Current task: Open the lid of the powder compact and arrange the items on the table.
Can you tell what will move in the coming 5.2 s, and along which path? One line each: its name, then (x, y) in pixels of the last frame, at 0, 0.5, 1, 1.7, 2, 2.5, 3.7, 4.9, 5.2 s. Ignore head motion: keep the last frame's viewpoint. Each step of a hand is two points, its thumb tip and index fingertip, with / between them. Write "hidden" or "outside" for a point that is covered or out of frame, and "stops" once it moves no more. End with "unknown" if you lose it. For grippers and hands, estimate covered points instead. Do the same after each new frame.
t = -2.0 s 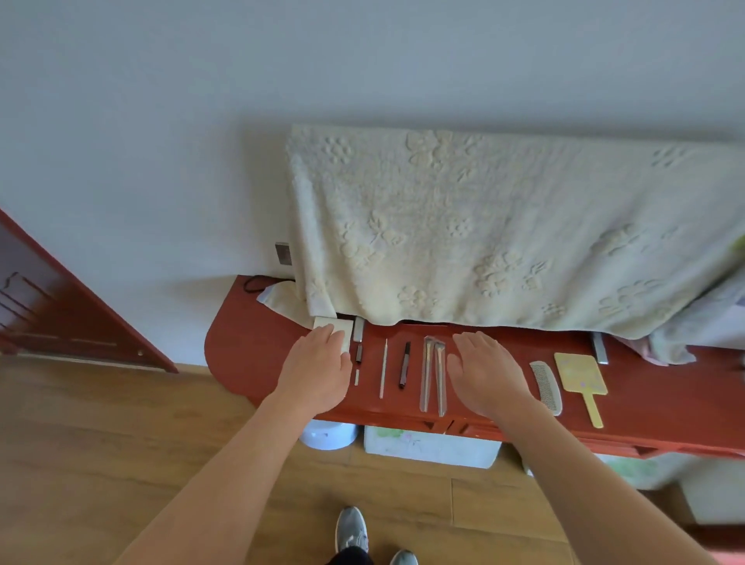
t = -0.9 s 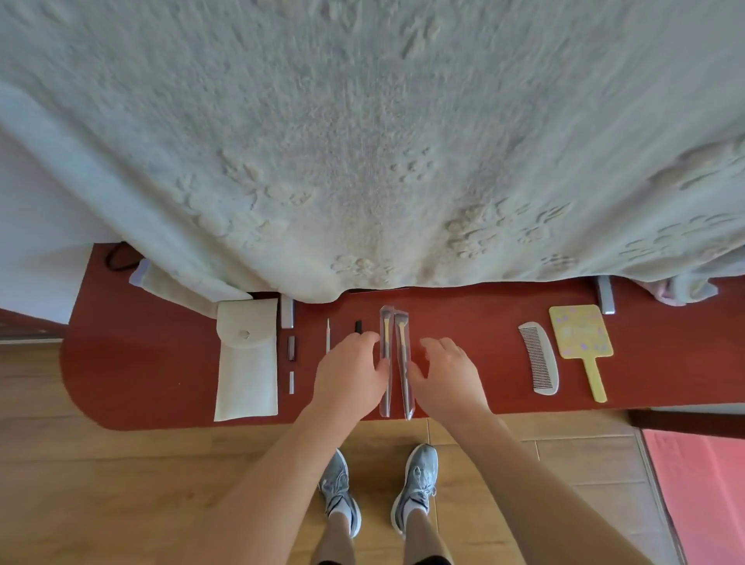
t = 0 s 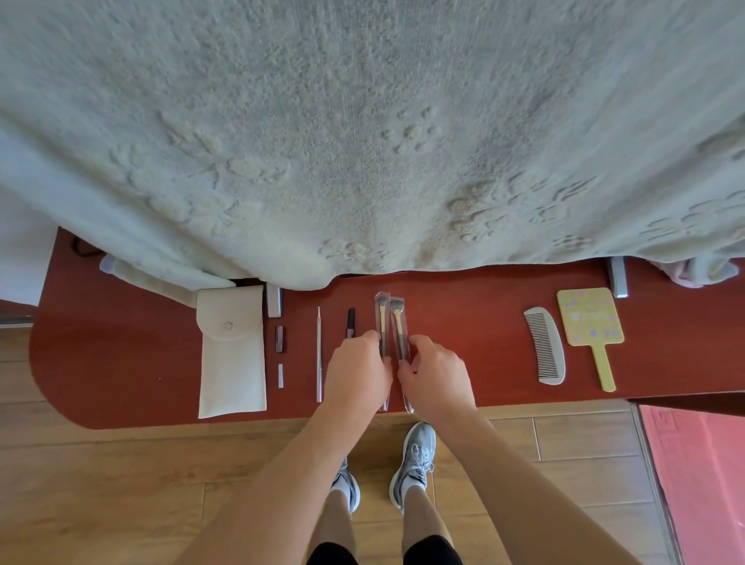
makeup brush in clear sleeve: (383, 348) (397, 348) (408, 348) (408, 348) (408, 349) (409, 349) (407, 333) stops
makeup brush in clear sleeve: (402, 352) (424, 349) (434, 348) (432, 347) (432, 348) (431, 348) (430, 340) stops
thin silver makeup pencil: (319, 354) (319, 354) (319, 354) (319, 354) (319, 354) (319, 354) (312, 351) (356, 350) (362, 356)
dark makeup pen: (350, 324) (350, 324) (350, 324) (350, 324) (350, 324) (350, 324) (346, 345) (384, 342) (387, 345)
left hand: (387, 348)/(380, 333) (400, 349)/(392, 330) (412, 349)/(403, 328) (413, 348)/(407, 333) (416, 347)/(409, 335) (418, 346)/(408, 335) (326, 349)/(311, 325) (369, 358)/(371, 341) (375, 357)/(376, 341)
right hand: (405, 357)/(408, 343) (428, 353)/(427, 337) (439, 348)/(436, 336) (435, 348)/(433, 336) (433, 348)/(433, 334) (433, 348)/(433, 334) (348, 347)/(356, 329) (383, 353)/(382, 338) (384, 353)/(386, 336)

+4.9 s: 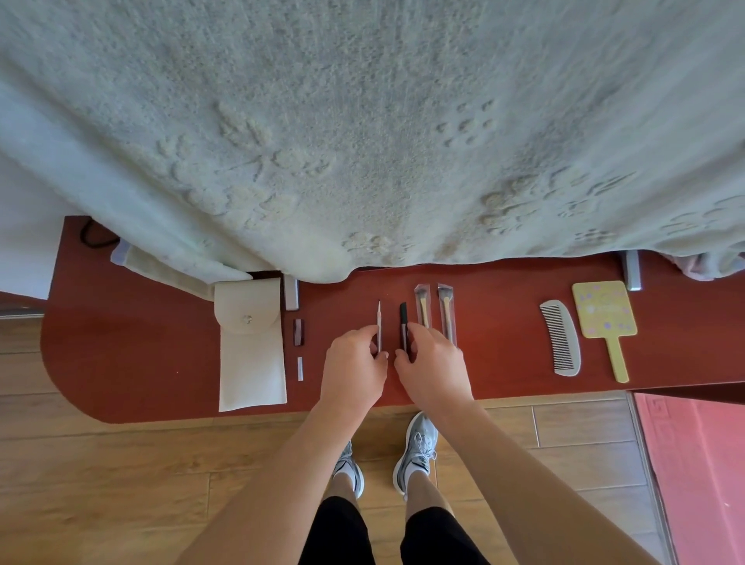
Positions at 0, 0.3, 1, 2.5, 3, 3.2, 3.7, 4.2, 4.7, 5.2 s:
left hand: (388, 350)/(390, 334) (395, 350)/(395, 334) (395, 351)/(392, 325) (398, 349)/(393, 321) (396, 348)/(382, 320) (387, 347)/(372, 321) (322, 358)/(311, 331) (300, 383)/(292, 346) (304, 383)/(299, 349) (300, 384)/(300, 349)
right hand: (403, 346)/(401, 331) (403, 346)/(405, 329) (402, 348)/(407, 328) (405, 346)/(409, 335) (406, 346)/(413, 327) (406, 344)/(412, 333) (347, 348)/(360, 315) (305, 340)/(309, 301) (299, 343)/(299, 304) (299, 340)/(296, 308)

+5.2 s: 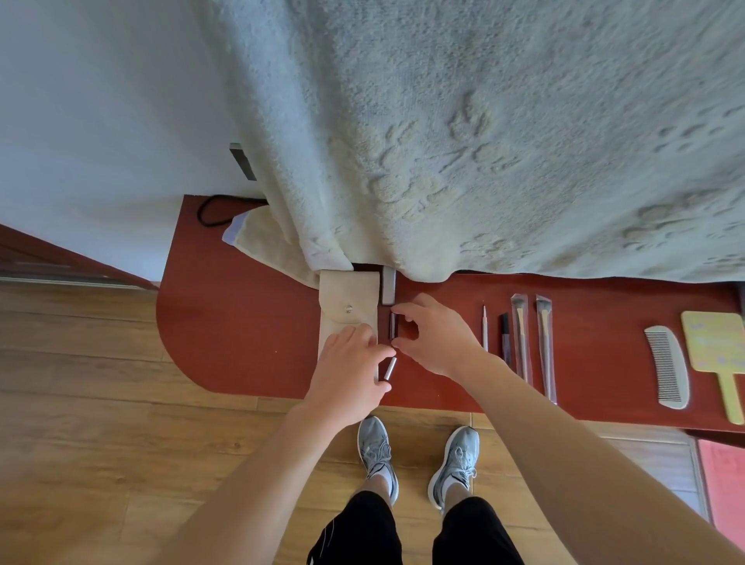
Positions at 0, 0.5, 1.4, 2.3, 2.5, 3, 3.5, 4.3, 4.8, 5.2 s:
short dark cap: (393, 325) (401, 325) (465, 336) (471, 337) stops
small silver cap: (390, 368) (393, 368) (458, 379) (468, 380) stops
left hand: (395, 379)/(395, 344) (397, 375)/(400, 347) (466, 385)/(463, 354) (474, 385)/(470, 355) (475, 385)/(471, 354) (476, 386)/(471, 354) (474, 387)/(469, 354) (473, 385)/(467, 351) (448, 371)/(435, 338) (364, 353)/(349, 333)
right hand: (394, 335)/(391, 303) (400, 336)/(398, 304) (464, 346)/(462, 315) (470, 348)/(468, 317) (469, 349)/(468, 317) (469, 349)/(467, 318) (471, 350)/(469, 316) (471, 349)/(471, 313) (466, 352)/(470, 309) (440, 376)/(444, 327)

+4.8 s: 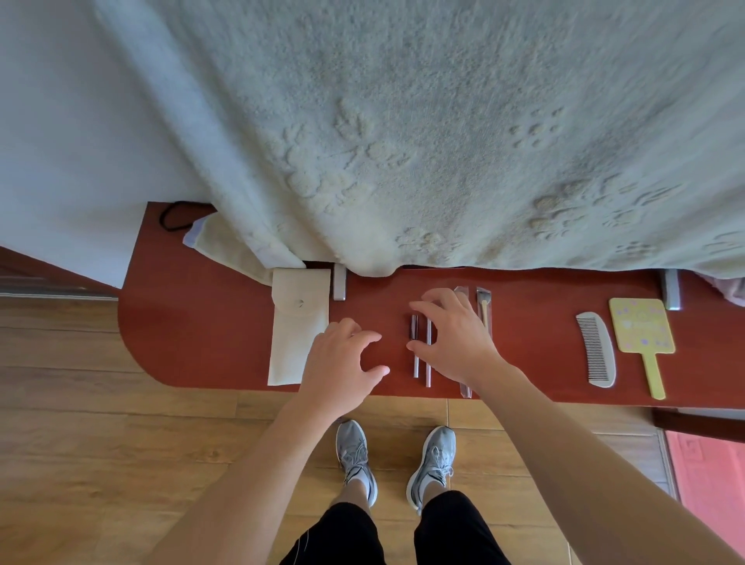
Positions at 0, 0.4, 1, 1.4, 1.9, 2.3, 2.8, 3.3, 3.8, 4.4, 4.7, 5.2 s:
cream snap pouch: (299, 325) (299, 325) (304, 328) (311, 333) (352, 341) (361, 332) (364, 334) (367, 333) (369, 333) (375, 332) stops
left hand: (390, 358)/(380, 328) (314, 344)/(301, 327) (304, 343)/(287, 315) (313, 348)/(294, 321) (349, 354)/(337, 325) (359, 345)/(343, 317) (356, 352)/(347, 320) (363, 355)/(349, 319) (363, 353)/(349, 318) (370, 352)/(353, 318) stops
right hand: (408, 339)/(412, 301) (383, 362)/(389, 318) (387, 371)/(392, 325) (387, 371)/(392, 325) (388, 372)/(393, 327) (391, 372)/(395, 327) (397, 375)/(398, 327) (395, 374)/(398, 324) (453, 362)/(468, 299) (501, 376)/(505, 321) stops

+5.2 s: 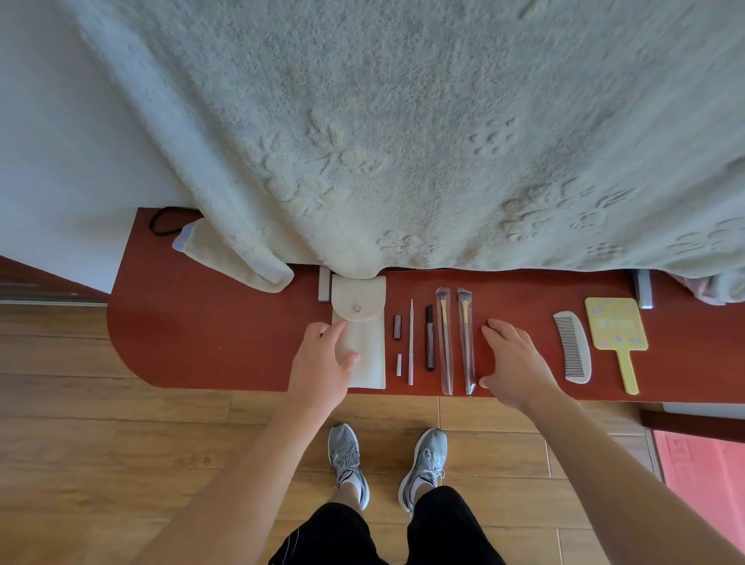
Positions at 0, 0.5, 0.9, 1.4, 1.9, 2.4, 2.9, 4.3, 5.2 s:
left hand: (355, 352)/(340, 319) (389, 355)/(366, 307) (387, 358)/(367, 308) (386, 359)/(367, 310) (389, 359)/(368, 309) (376, 352)/(356, 306) (393, 345)/(376, 306) (608, 370)/(593, 326) (595, 368)/(585, 328)
right hand: (480, 372)/(486, 318) (481, 371)/(486, 318) (480, 371)/(486, 318) (482, 372)/(487, 319) (485, 373)/(487, 319) (483, 373)/(486, 318) (488, 358)/(502, 310) (663, 363)/(666, 338) (630, 373)/(627, 347)

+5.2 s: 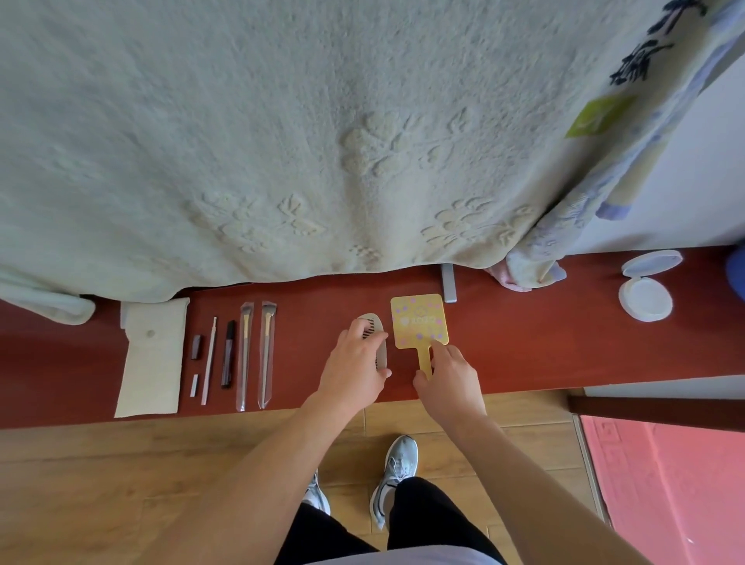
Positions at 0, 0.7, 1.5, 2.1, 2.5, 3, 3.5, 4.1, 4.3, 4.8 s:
white comb: (375, 347) (322, 352) (294, 353) (294, 352) (295, 350) (297, 348) (297, 349) (297, 349) (297, 350) (283, 353)
yellow hand mirror: (420, 330) (387, 332) (337, 334) (335, 332) (337, 330) (339, 330) (338, 330) (338, 330) (338, 330) (327, 334)
left hand: (390, 368)/(384, 328) (337, 371)/(330, 332) (309, 373)/(302, 332) (307, 373)/(299, 335) (308, 370)/(301, 332) (310, 368)/(301, 330) (311, 367)/(302, 329) (310, 367)/(302, 328) (310, 369)/(300, 329) (293, 350)/(287, 317)
right hand: (424, 369)/(430, 342) (388, 372)/(401, 339) (338, 373)/(352, 342) (336, 371)/(349, 341) (339, 370)/(349, 344) (341, 367)/(352, 345) (342, 368)/(352, 345) (341, 368)/(353, 345) (336, 365)/(356, 341) (328, 360)/(359, 333)

